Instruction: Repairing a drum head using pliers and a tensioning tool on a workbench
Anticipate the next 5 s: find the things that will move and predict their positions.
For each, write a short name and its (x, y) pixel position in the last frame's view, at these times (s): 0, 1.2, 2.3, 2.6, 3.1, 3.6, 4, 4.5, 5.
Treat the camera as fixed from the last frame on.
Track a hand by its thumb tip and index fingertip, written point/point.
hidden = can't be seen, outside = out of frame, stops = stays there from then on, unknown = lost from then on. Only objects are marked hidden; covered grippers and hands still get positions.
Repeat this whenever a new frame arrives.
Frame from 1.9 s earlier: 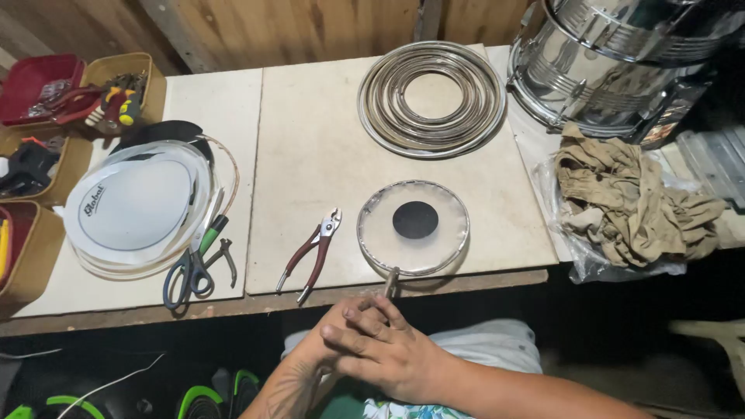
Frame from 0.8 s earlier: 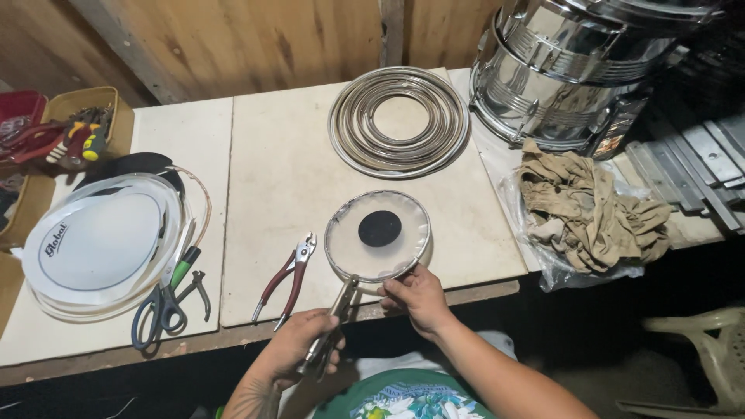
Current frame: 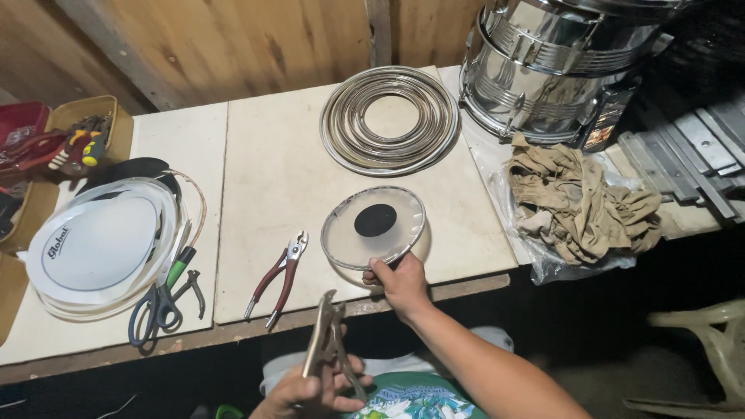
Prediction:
clear drum head with black center dot: (374, 227) (382, 233) (377, 238) stops
silver locking pliers: (327, 347) (370, 321) (376, 323) stops
left hand: (317, 384)/(347, 331) (379, 366)/(367, 303) (381, 369)/(371, 306) (381, 368)/(372, 306) (376, 368)/(375, 308) (373, 374)/(377, 314) (377, 377)/(381, 325) (378, 375)/(385, 326) (381, 374)/(388, 346)
right hand: (373, 259)/(375, 257) (381, 262)/(381, 250) (382, 267)/(382, 266) (382, 268)/(381, 259) (398, 271)/(393, 275) (382, 276)/(392, 288) (382, 280)/(387, 291) stops

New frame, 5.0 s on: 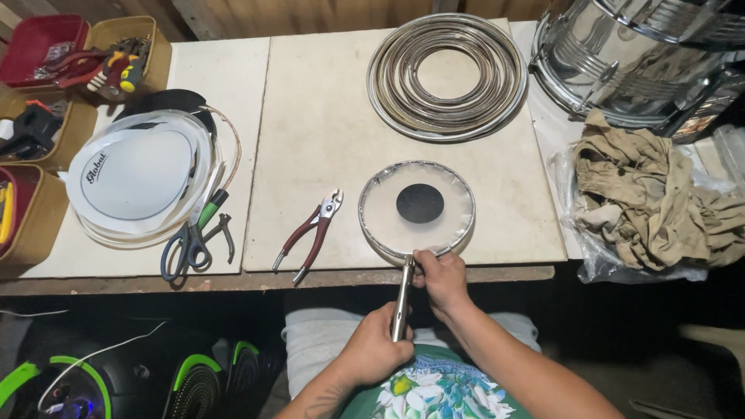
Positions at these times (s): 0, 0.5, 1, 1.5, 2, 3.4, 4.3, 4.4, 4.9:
clear drum head with black center dot: (417, 211) (416, 210) (417, 207) (419, 196) (419, 193) (420, 197) (432, 211) stops
silver locking pliers: (403, 300) (404, 300) (401, 296) (394, 285) (399, 267) (396, 268) (411, 292) (410, 293) (420, 290)
red-handled slip-joint pliers: (315, 228) (315, 228) (315, 228) (315, 228) (315, 228) (315, 228) (322, 229) (321, 229) (347, 293)
left hand: (405, 347)/(414, 319) (410, 342)/(414, 324) (412, 330)/(409, 322) (401, 314)/(412, 306) (391, 303)/(400, 295) (391, 292)/(397, 285) (325, 259)/(306, 229) (320, 258)/(304, 237) (357, 316)/(358, 310)
right hand: (415, 251)/(417, 264) (415, 252)/(418, 262) (414, 251)/(412, 266) (393, 358)/(380, 332) (373, 335)/(357, 332) (375, 330)/(352, 323) (382, 350)/(388, 354) (380, 351)/(388, 354) (382, 353)/(404, 358)

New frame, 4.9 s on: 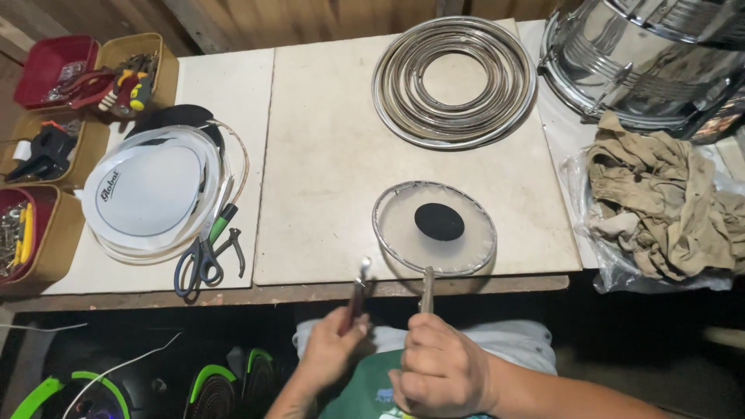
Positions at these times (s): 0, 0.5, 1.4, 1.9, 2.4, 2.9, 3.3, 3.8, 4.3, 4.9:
clear drum head with black center dot: (435, 228) (433, 234) (433, 239) (432, 237) (431, 238) (428, 238) (427, 237) (422, 236) stops
silver locking pliers: (426, 308) (430, 317) (432, 327) (425, 321) (423, 320) (413, 318) (411, 320) (402, 318) (400, 314) (387, 300)
red-handled slip-joint pliers: (355, 303) (378, 304) (378, 308) (384, 310) (384, 307) (384, 309) (387, 308) (385, 308) (387, 306) (396, 301)
left hand: (365, 326)/(366, 319) (371, 338)/(394, 314) (374, 332)/(381, 330) (373, 337)/(394, 307) (380, 329)/(388, 322) (376, 334)/(392, 304) (378, 333)/(391, 316) (380, 335)/(395, 311) (392, 333)/(383, 339) (347, 339)/(372, 333)
right hand: (388, 374)/(411, 379) (395, 384)/(430, 398) (390, 398)/(418, 407) (386, 392)/(423, 402) (384, 392)/(416, 400) (377, 384)/(399, 392) (373, 386)/(400, 395) (364, 379)/(386, 387) (363, 378)/(382, 381) (347, 365)/(354, 365)

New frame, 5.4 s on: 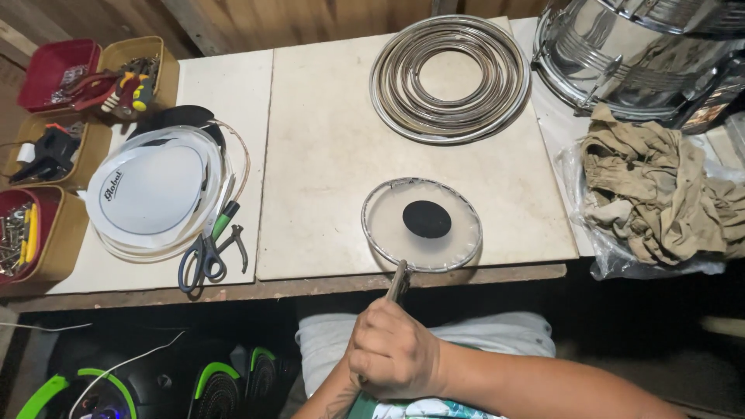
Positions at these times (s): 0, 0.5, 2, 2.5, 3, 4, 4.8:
clear drum head with black center dot: (423, 225) (423, 223) hidden (425, 216) (427, 215) (423, 208) (414, 214)
silver locking pliers: (392, 296) (390, 290) hidden (381, 276) (382, 276) (390, 279) (318, 257)
red-handled slip-joint pliers: (403, 290) (400, 285) (400, 279) (406, 287) (408, 284) (341, 307) hidden
left hand: (359, 326)/(367, 326) (357, 318)/(371, 322) (352, 291)/(361, 302) (350, 295)/(357, 301) (352, 291)/(360, 301) (348, 339)/(348, 335) (316, 305)/(323, 297)

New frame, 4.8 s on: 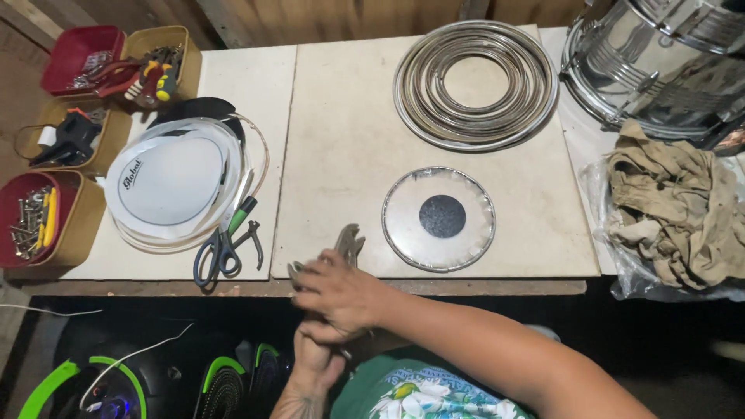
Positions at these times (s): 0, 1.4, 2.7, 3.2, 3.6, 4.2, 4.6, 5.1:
clear drum head with black center dot: (439, 219) (456, 207) (466, 203) (461, 210) (470, 208) (484, 201) (479, 207) (495, 205)
silver locking pliers: (338, 256) (321, 230) stops
red-handled slip-joint pliers: hidden (387, 297) (412, 301) (409, 308) (406, 310) (407, 304) (399, 311) (385, 288)
left hand: (331, 304)/(337, 296) (388, 320)/(384, 306) (409, 318)/(405, 291) (404, 323)/(412, 292) (401, 327)/(412, 298) (405, 329)/(412, 294) (392, 343)/(407, 295) (376, 322)/(390, 276)
right hand: (304, 330)/(295, 300) (506, 195)/(511, 177) (524, 183)/(528, 163) (518, 189)/(517, 166) (536, 189)/(542, 162) (551, 187)/(561, 161) (543, 186)/(549, 162) (562, 182)/(569, 154)

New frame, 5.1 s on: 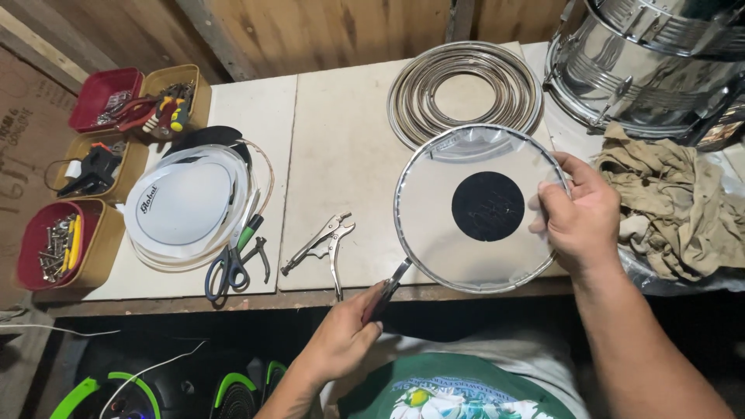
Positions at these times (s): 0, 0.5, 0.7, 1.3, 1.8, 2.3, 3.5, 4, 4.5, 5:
clear drum head with black center dot: (482, 207) (484, 214) (476, 213) (472, 214) (471, 217) (468, 221) (471, 204) (488, 180) (492, 154) (489, 131)
red-handled slip-joint pliers: (384, 293) (387, 295) (381, 294) (387, 294) (391, 296) (393, 298) (390, 286) (407, 263) (410, 247) (401, 236)
left hand: (376, 325)/(389, 282) (368, 324)/(377, 313) (369, 320)/(370, 315) (380, 317)/(390, 302) (387, 320)/(396, 304) (392, 320)/(403, 298) (383, 314)/(385, 311) (396, 289)/(410, 276) (399, 271)/(410, 260) (392, 263)/(389, 261)
right hand: (546, 182)/(551, 157) (544, 184)/(548, 157) (535, 186)/(541, 155) (530, 187)/(532, 161) (528, 192)/(528, 167) (523, 198)/(520, 177) (528, 183)/(533, 155) (547, 161)/(553, 138) (556, 123)/(557, 98) (561, 97)/(563, 64)

